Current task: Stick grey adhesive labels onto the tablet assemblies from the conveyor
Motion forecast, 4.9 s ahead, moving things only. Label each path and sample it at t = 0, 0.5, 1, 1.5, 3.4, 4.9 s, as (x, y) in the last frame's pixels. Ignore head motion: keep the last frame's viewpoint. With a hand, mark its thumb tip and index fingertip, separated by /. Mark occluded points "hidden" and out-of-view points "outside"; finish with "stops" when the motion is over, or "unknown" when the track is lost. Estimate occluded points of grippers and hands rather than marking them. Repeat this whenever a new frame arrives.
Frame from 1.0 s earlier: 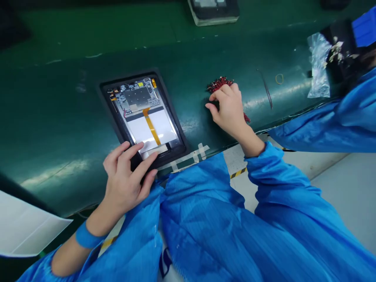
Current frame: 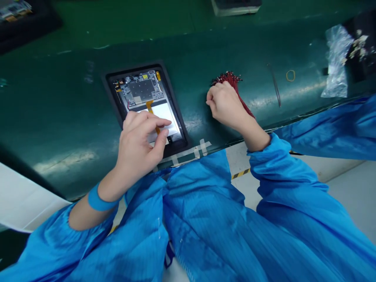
open tablet assembly in black tray: (146, 110) (146, 110) (146, 110) (147, 110) (148, 111) outside
open tablet assembly in black tray: (21, 17) (21, 17) (21, 17) (21, 17) (21, 17) outside
left hand: (168, 130)/(170, 127) (171, 126)/(170, 126) (156, 134)/(156, 136) (160, 156)/(164, 148) outside (49, 23)/(35, 18)
right hand: (207, 101)/(207, 103) (176, 123)/(178, 128) (177, 133)/(178, 138) (181, 143)/(182, 146) (184, 149)/(177, 142) (149, 31)/(141, 13)

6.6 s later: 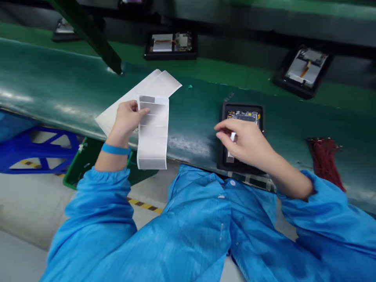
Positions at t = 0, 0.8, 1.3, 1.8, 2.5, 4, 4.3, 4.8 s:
backing sheet of grey labels: (153, 132) (196, 154) (188, 141) (181, 131) stops
grey adhesive label: hidden (191, 128) (246, 127) (240, 158) (236, 157) hidden hidden (245, 158)
left hand: (150, 107)/(147, 109) (190, 133)/(191, 130) unknown
right hand: (219, 133)/(213, 130) (206, 134)/(196, 131) (252, 127)/(250, 133) (244, 157)/(245, 162) (245, 159)/(245, 162) (286, 159)/(279, 159) (269, 156)/(259, 156) (254, 164)/(251, 167)

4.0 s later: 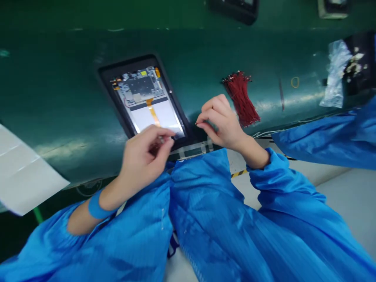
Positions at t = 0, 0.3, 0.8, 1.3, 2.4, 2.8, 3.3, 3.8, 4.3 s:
open tablet assembly in black tray: (145, 106) (145, 106) (145, 106) (145, 106) (148, 110) (149, 109) (151, 108) (143, 93) (154, 21)
grey adhesive label: hidden hidden (159, 143) (159, 143) (159, 143) (159, 143) (159, 143) (159, 143) (167, 58)
left hand: (171, 143)/(174, 138) (176, 136)/(173, 140) (153, 147)/(155, 138) (163, 155)/(171, 147) (101, 76)/(91, 77) (113, 87)/(103, 84) (118, 84)/(106, 82) (1, 56)/outside outside
right hand: (200, 123)/(198, 124) (176, 132)/(174, 134) (177, 143)/(179, 144) (180, 142)/(179, 145) (190, 139)/(185, 129) (190, 139)/(186, 132) (191, 140)/(187, 133) (171, 131)/(171, 136) (180, 76)/(183, 73)

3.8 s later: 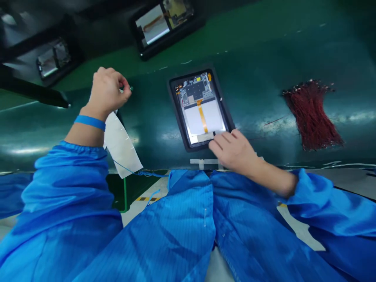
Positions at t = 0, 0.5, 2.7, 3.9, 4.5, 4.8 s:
open tablet assembly in black tray: (199, 108) (214, 46) outside outside (236, 8) (236, 8)
open tablet assembly in black tray: (164, 22) (164, 22) (167, 73) (199, 106) (199, 111) (189, 123)
grey adhesive label: (205, 137) (225, 76) hidden hidden hidden hidden
left hand: (130, 87)/(125, 88) (115, 83)/(119, 82) (172, 131)/(168, 126) (198, 152)/(193, 149) (177, 144)/(172, 138) (179, 155)/(176, 153)
right hand: (215, 141)/(215, 145) (232, 89)/(236, 85) (280, 30)/(267, 30) (292, 2)/outside (237, 107)/(240, 108) (229, 133)/(222, 127)

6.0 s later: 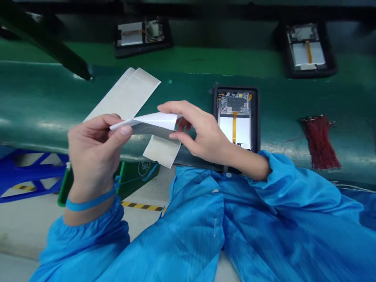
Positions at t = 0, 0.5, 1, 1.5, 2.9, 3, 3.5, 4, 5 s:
backing sheet of grey labels: (154, 132) (138, 150) (183, 152) (186, 152) (187, 153) (187, 154) (188, 151) (188, 152) (159, 132)
left hand: (135, 130)/(127, 128) (117, 143)/(105, 138) (165, 138)/(160, 147) (180, 143)/(173, 146) (179, 144)/(176, 147) (179, 144)/(176, 146) (180, 142)/(175, 145) (181, 143)/(176, 145) (145, 111)/(139, 116)
right hand: (172, 133)/(153, 114) (179, 143)/(173, 125) (194, 139)/(203, 143) (202, 135)/(203, 138) (211, 137)/(197, 136) (209, 135)/(200, 135) (211, 136)/(200, 134) (211, 138)/(198, 135) (222, 113)/(217, 115)

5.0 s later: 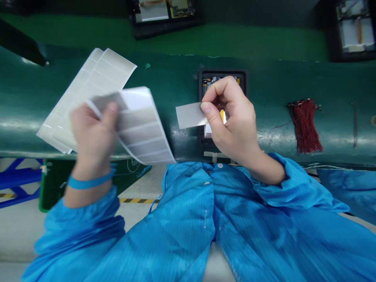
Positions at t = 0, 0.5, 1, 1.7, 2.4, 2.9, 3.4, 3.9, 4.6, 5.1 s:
backing sheet of grey labels: (138, 125) (125, 116) stops
grey adhesive label: (190, 115) (199, 129) (220, 136) stops
grey adhesive label: hidden hidden (191, 118) hidden hidden (203, 140) (214, 123) (228, 100) (220, 107) hidden
left hand: (120, 102)/(114, 108) (192, 131)/(188, 131) (195, 140)/(191, 116) (202, 146)/(212, 128) (204, 147)/(211, 135) (196, 153)/(211, 136) (215, 148)/(246, 136) (230, 134)/(232, 106) (230, 135)/(223, 122) unknown
right hand: (203, 100)/(199, 103) (206, 119)/(209, 126) (224, 132)/(229, 136) (223, 134)/(223, 137) (223, 134)/(222, 136) (259, 140)/(256, 134) (305, 104)/(309, 110) (297, 105)/(291, 110) (239, 135)/(239, 141) (236, 141)/(234, 146)

